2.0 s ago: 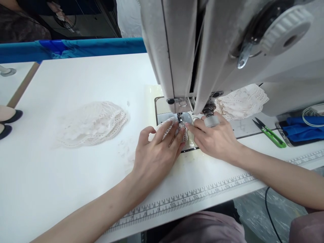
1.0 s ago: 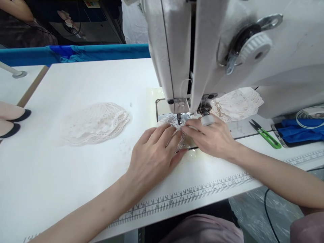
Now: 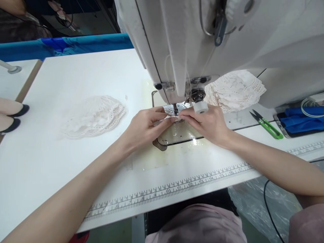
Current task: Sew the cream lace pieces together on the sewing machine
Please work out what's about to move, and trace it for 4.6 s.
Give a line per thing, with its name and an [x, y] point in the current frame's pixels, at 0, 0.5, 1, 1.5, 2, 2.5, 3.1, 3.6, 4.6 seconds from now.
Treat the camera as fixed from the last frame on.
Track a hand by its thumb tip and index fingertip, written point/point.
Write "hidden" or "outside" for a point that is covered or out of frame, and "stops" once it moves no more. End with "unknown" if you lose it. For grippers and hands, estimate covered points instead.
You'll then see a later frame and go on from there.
cream lace piece: [173, 113] [167, 116] [166, 115] [163, 114] [163, 112] [161, 109] [159, 106] [159, 105] [179, 126]
left hand: [174, 117]/[174, 127] [172, 135]/[180, 128] [171, 131]/[180, 124] [174, 133]/[182, 125] [176, 136]/[182, 127] [176, 132]/[181, 123] [176, 131]/[181, 121] [173, 129]/[179, 121] [161, 126]/[178, 123]
right hand: [183, 114]/[183, 118] [188, 125]/[184, 130] [186, 124]/[184, 126] [189, 122]/[180, 123] [189, 121]/[180, 122] [189, 119]/[181, 119] [189, 119]/[182, 119] [189, 119]/[182, 121] [183, 129]/[187, 128]

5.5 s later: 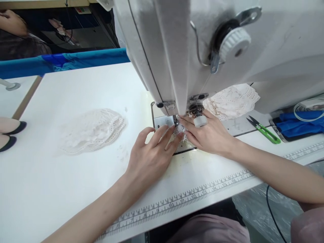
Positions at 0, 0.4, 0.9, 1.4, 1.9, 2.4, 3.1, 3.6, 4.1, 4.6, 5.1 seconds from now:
cream lace piece: [180, 131] [184, 125] [184, 125] [181, 123] [182, 122] [182, 122] [178, 120] [178, 119] [166, 152] [116, 191] outside
left hand: [170, 143]/[182, 135] [173, 145]/[182, 138] [173, 147]/[183, 139] [172, 142]/[181, 136] [171, 141]/[179, 135] [168, 139]/[177, 133] [169, 133]/[174, 125] [169, 132]/[172, 121] [165, 139]/[165, 142] [127, 183]/[140, 147] outside
right hand: [186, 130]/[182, 125] [192, 135]/[182, 135] [190, 136]/[182, 137] [191, 132]/[182, 133] [192, 131]/[183, 132] [192, 133]/[183, 134] [190, 129]/[183, 129] [190, 130]/[182, 128] [188, 147]/[182, 136] [149, 183]/[151, 169] [29, 140]/[49, 137]

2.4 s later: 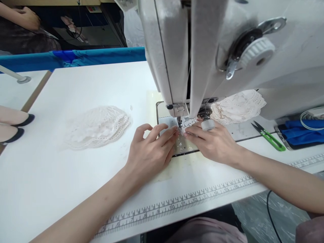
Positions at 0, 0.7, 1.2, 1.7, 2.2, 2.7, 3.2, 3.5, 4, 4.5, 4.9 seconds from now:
cream lace piece: [187, 124] [184, 121] [183, 121] [173, 153] [125, 186] [9, 149] [82, 134] [96, 130] [100, 127] [96, 128] [96, 128]
cream lace piece: [238, 106] [238, 106] [238, 106] [238, 106] [238, 106] [238, 106] [238, 106] [238, 106] [238, 106] [232, 105] [181, 173]
left hand: [172, 140]/[181, 135] [173, 134]/[178, 127] [173, 133]/[177, 122] [171, 140]/[170, 143] [133, 182]/[147, 147] outside [61, 152]/[65, 150] [76, 143]/[85, 133] [128, 125]/[129, 107] [162, 149]/[165, 141] [183, 155]/[175, 154]
right hand: [196, 135]/[187, 135] [194, 131]/[187, 131] [195, 132]/[186, 130] [194, 150]/[188, 139] [154, 183]/[156, 169] [43, 134]/[60, 132] [114, 134]/[108, 139] [118, 152]/[107, 143] [193, 162]/[185, 158] [232, 117]/[231, 122] [164, 210]/[168, 208]

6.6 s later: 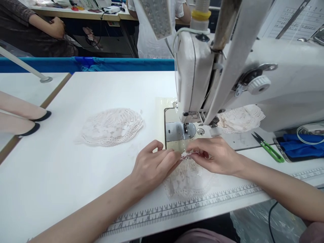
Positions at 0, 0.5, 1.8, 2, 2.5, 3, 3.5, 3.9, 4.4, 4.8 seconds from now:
cream lace piece: [187, 175] [187, 177] [198, 169] [193, 168] [194, 165] [192, 157] [191, 155] [191, 151] [192, 150] [191, 148]
left hand: [179, 154]/[178, 160] [179, 155]/[179, 160] [183, 155]/[188, 150] [187, 161]/[190, 153] [187, 159]/[190, 153] [186, 153]/[192, 145] [186, 153]/[191, 143] [187, 153]/[190, 140] [188, 152]/[191, 139] [188, 150]/[190, 138]
right hand: [193, 154]/[188, 155] [191, 157]/[184, 157] [189, 142]/[187, 143] [189, 143]/[185, 139] [191, 149]/[185, 136] [197, 143]/[198, 133] [194, 146]/[194, 137] [195, 142]/[194, 131] stops

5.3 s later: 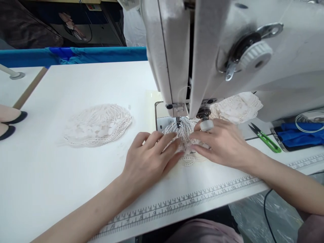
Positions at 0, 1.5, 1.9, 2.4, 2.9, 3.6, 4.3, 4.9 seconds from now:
cream lace piece: [183, 139] [186, 130] [181, 139] [180, 138] [180, 133] [180, 125] stops
left hand: [180, 152]/[181, 142] [179, 130]/[175, 144] [175, 153]/[185, 146] [174, 153]/[183, 144] [174, 142]/[182, 135] [177, 130]/[179, 137] [178, 133]/[178, 132] [182, 134]/[178, 137]
right hand: [193, 145]/[191, 138] [196, 126]/[194, 130] [194, 143]/[191, 148] [193, 141]/[190, 146] [193, 131]/[188, 135] [186, 128]/[187, 128] [186, 129]/[185, 131] [184, 131]/[183, 132]

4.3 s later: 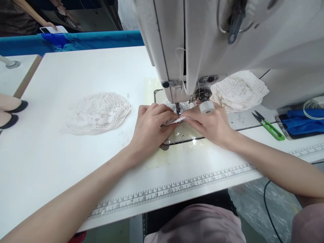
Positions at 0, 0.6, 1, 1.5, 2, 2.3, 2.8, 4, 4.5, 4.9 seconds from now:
cream lace piece: [180, 113] [180, 113] [179, 115] [177, 117] [174, 111] [172, 108] [168, 105] [165, 101] [163, 112] [178, 131]
left hand: [177, 121]/[178, 120] [181, 121]/[178, 124] [179, 129]/[181, 127] [178, 137]/[184, 126] [178, 128]/[182, 120] [177, 130]/[182, 120] [177, 132]/[182, 122] [178, 128]/[181, 118] [170, 125]/[170, 117] [171, 127]/[181, 119]
right hand: [185, 115]/[184, 119] [183, 118]/[183, 120] [187, 123]/[185, 125] [191, 126]/[186, 130] [193, 118]/[186, 123] [189, 122]/[184, 120] [187, 126]/[184, 119] [185, 124]/[185, 119] [194, 117]/[188, 118] [195, 122]/[185, 124]

